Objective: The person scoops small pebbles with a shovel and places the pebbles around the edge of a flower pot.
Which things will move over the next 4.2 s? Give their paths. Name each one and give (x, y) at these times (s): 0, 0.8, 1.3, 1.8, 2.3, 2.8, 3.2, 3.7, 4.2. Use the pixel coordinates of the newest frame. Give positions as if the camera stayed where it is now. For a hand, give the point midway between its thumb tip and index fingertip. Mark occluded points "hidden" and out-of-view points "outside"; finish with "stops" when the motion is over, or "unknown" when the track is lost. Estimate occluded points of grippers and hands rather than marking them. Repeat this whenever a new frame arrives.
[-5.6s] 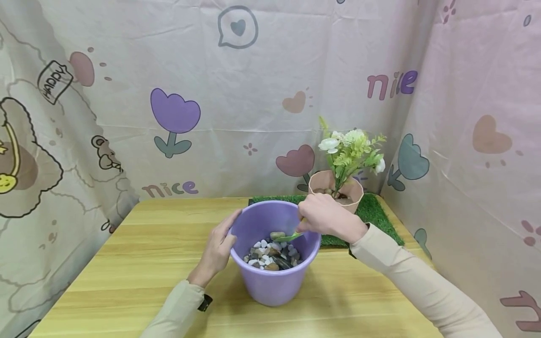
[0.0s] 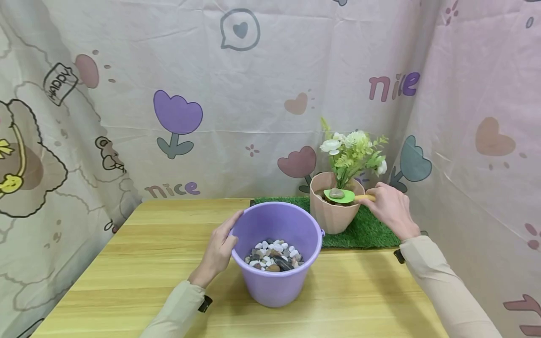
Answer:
small green shovel with orange handle: (355, 198) (349, 195) (349, 193) (345, 194) (331, 196) (317, 201) (307, 210) (291, 230) (289, 242)
right hand: (359, 203) (354, 202) (355, 199) (349, 198) (338, 201) (325, 207) (315, 216) (299, 233) (294, 246)

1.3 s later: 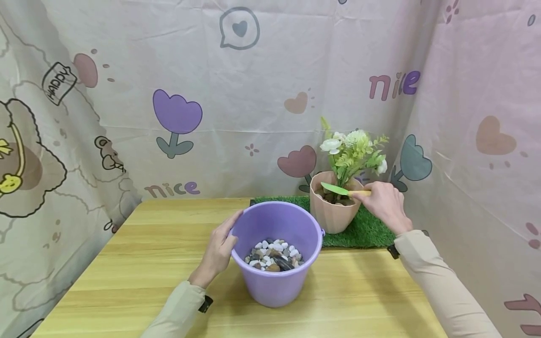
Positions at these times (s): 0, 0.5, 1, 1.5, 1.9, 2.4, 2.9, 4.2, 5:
small green shovel with orange handle: (349, 192) (345, 194) (331, 196) (317, 201) (307, 210) (291, 230) (289, 242) (298, 244) (301, 251)
long dark striped pebble: (283, 263) (283, 263) (283, 263) (283, 263) (283, 263) (283, 263) (283, 263) (290, 258) (289, 249)
right hand: (355, 199) (349, 198) (338, 200) (325, 207) (315, 215) (299, 232) (294, 246) (300, 246) (300, 247)

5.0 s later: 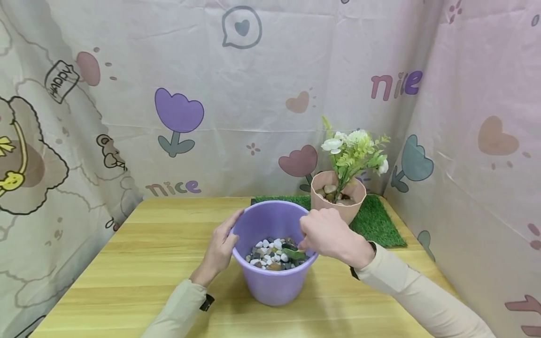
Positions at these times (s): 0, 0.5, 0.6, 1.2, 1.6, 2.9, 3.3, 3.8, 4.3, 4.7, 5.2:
small green shovel with orange handle: (302, 251) (302, 246) (302, 245) (294, 239) (292, 234) (293, 223) (292, 223) (291, 223) (292, 221) (292, 221) (301, 217)
long dark striped pebble: (290, 248) (288, 241) (287, 240) (280, 238) (276, 233) (264, 223) (262, 222) (261, 221) (259, 217) (259, 217) (267, 212)
right hand: (301, 246) (303, 244) (302, 243) (299, 241) (296, 237) (298, 224) (297, 223) (297, 223) (298, 221) (299, 222) (308, 220)

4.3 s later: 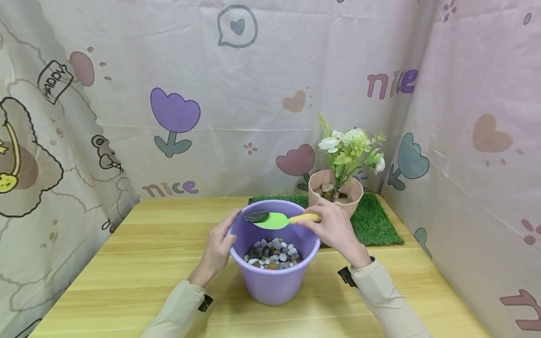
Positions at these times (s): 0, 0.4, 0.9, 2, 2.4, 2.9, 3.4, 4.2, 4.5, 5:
small green shovel with orange handle: (289, 221) (290, 220) (298, 217) (332, 202) (347, 193) (347, 197) (352, 192) (345, 187) (331, 193) (310, 205)
long dark striped pebble: (257, 217) (256, 217) (264, 212) (305, 197) (324, 184) (324, 196) hidden hidden hidden hidden
right hand: (296, 220) (297, 221) (306, 219) (342, 204) (354, 195) (355, 198) (359, 194) (354, 193) (342, 198) (322, 211)

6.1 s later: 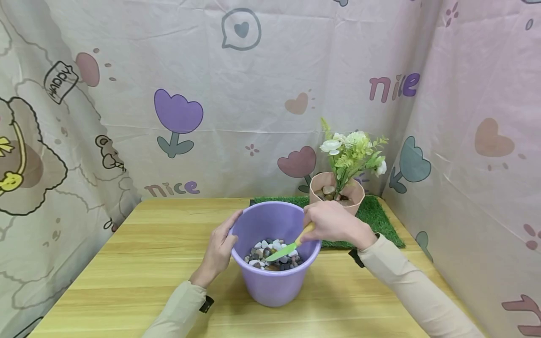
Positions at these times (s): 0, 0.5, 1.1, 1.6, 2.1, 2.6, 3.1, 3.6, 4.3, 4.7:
small green shovel with orange handle: (295, 245) (291, 237) (286, 231) (288, 222) (288, 220) (289, 219) (289, 220) (290, 220) (309, 212) (326, 205)
small round brown pebble: hidden (262, 244) (258, 235) (253, 223) (252, 220) (252, 217) (263, 219) (269, 220) (287, 210) (304, 201)
right hand: (299, 244) (292, 237) (289, 231) (292, 223) (295, 220) (296, 218) (298, 219) (297, 222) (318, 214) (336, 207)

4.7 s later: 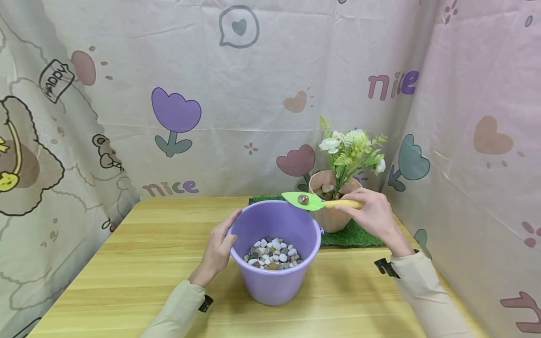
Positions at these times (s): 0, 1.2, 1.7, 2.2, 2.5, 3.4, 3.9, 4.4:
small green shovel with orange handle: (325, 204) (358, 197) (358, 196) (350, 197) (337, 199) (317, 209) (338, 216) (358, 228)
right hand: (335, 205) (366, 198) (369, 199) (358, 199) (347, 201) (327, 210) (349, 219) (370, 231)

